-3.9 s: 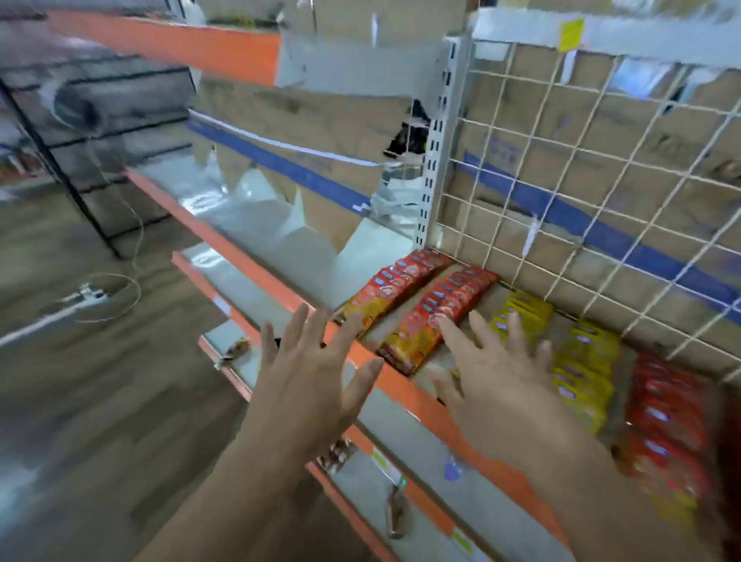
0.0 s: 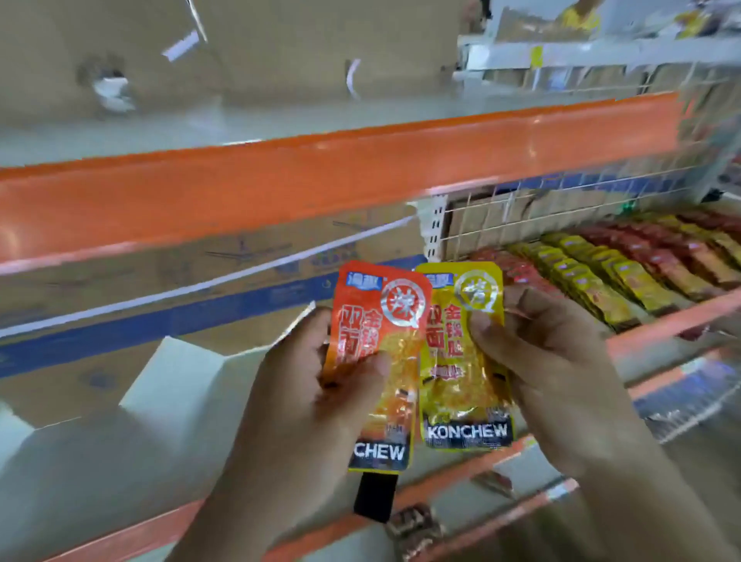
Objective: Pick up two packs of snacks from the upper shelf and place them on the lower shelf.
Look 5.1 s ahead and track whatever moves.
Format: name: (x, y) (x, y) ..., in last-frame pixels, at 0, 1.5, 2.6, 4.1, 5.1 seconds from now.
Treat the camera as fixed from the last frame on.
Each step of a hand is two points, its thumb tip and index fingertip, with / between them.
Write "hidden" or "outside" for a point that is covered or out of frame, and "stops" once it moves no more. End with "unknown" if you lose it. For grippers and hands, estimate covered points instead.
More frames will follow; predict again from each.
red KONCHEW snack pack: (376, 365) (642, 256) (691, 253) outside outside
yellow KONCHEW snack pack: (463, 353) (682, 274) (714, 254) outside (740, 223)
left hand: (390, 358)/(386, 324) (644, 250)/(646, 245) (691, 246)/(686, 242) outside outside
right hand: (461, 324)/(452, 315) (678, 267)/(675, 260) (713, 246)/(707, 240) outside/(735, 214) outside

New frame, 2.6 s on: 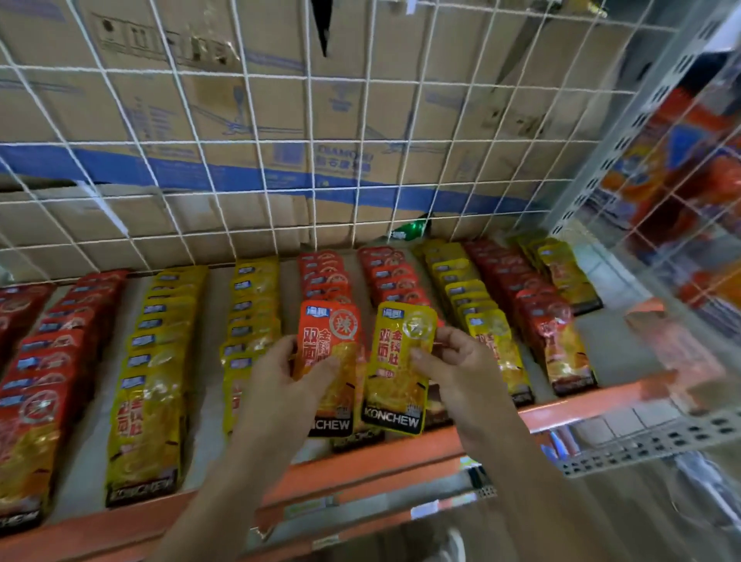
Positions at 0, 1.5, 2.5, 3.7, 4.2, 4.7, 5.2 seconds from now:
red KONCHEW snack pack: (328, 367) (558, 288) (564, 288) (365, 388) (349, 386) (349, 384) (307, 385)
yellow KONCHEW snack pack: (398, 367) (575, 292) (575, 285) (575, 285) (575, 285) (575, 285) hidden
left hand: (338, 352)/(335, 342) (556, 273)/(555, 265) (558, 273)/(564, 274) (351, 373)/(336, 357) (333, 368)/(323, 354) (329, 376)/(323, 358) (276, 385)/(276, 384)
right hand: (407, 350)/(409, 336) (593, 268)/(577, 268) (571, 263)/(570, 259) (369, 374)/(364, 340) (351, 373)/(355, 330) (348, 381)/(357, 337) (308, 388)/(311, 344)

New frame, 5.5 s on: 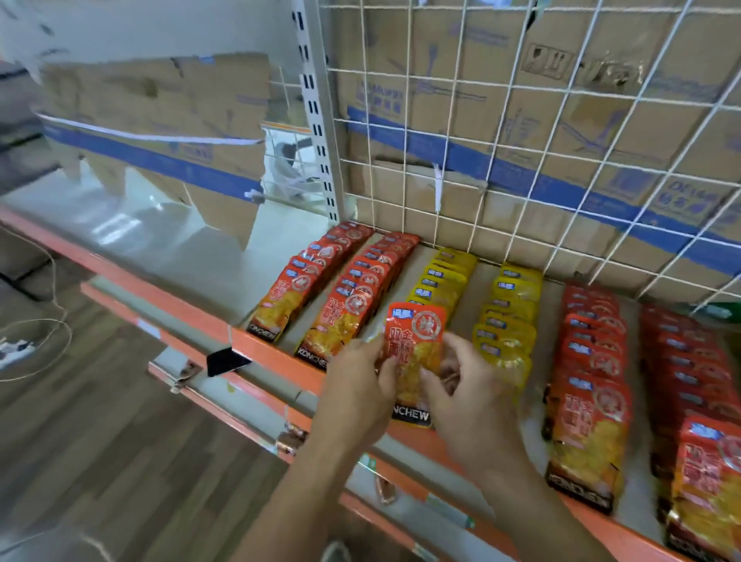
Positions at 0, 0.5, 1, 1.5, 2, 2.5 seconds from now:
red KONCHEW snack pack: (412, 362) (333, 327) (319, 316) (278, 311) (273, 312) (268, 310)
left hand: (393, 347)/(395, 337) (318, 310)/(325, 294) (307, 298)/(313, 288) (271, 292)/(274, 292) (269, 297)/(273, 293) (263, 292)/(263, 282)
right hand: (418, 367)/(433, 327) (336, 328)/(346, 310) (322, 317)/(337, 299) (271, 298)/(290, 293) (263, 301)/(291, 295) (264, 292)/(293, 287)

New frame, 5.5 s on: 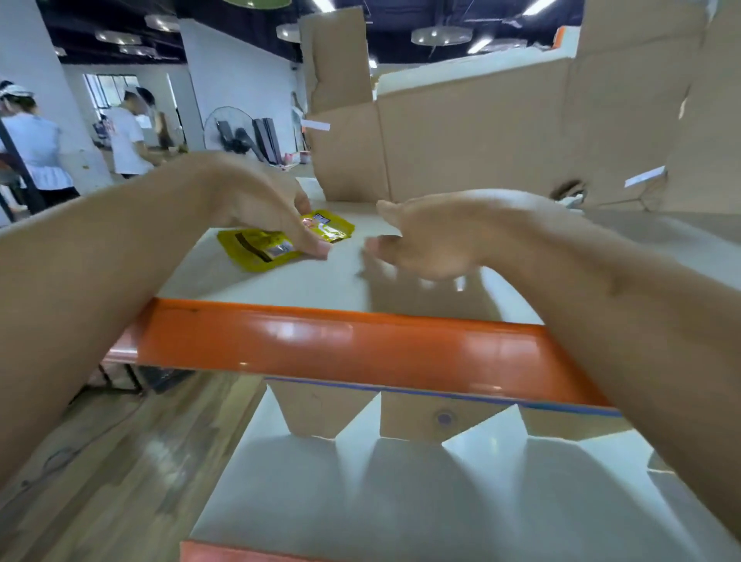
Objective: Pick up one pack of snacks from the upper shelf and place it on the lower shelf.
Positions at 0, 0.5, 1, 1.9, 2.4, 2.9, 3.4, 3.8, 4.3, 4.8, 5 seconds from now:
right hand: (366, 235)/(389, 224) (512, 250)/(512, 217) outside outside outside outside outside outside outside outside outside

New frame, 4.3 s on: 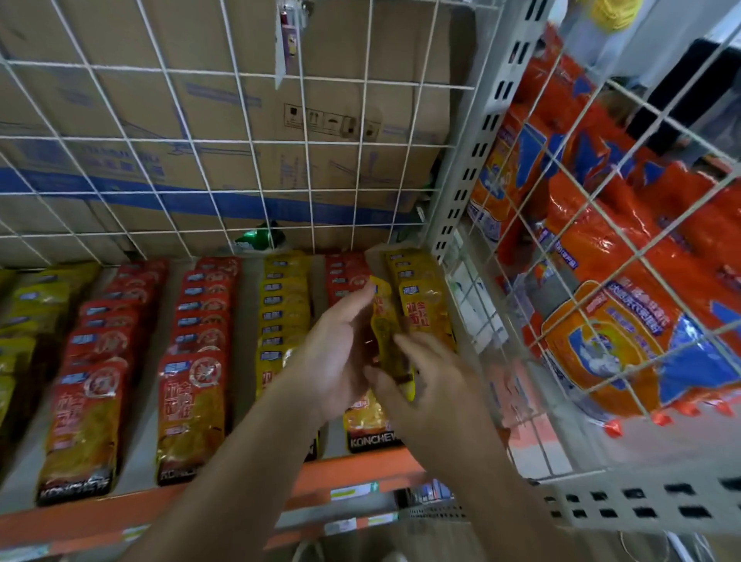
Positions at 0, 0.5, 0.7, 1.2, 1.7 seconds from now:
yellow KONCHEW snack pack: (389, 336) (429, 337) (441, 339) (435, 333) (435, 332)
left hand: (375, 285)/(411, 301) (404, 314)/(425, 321) (416, 322)/(439, 327) (425, 329)/(428, 341) (427, 324)/(434, 334)
right hand: (366, 364)/(377, 342) (442, 346)/(438, 313) (441, 347)/(439, 324) (430, 360)/(444, 329) (434, 361)/(447, 333)

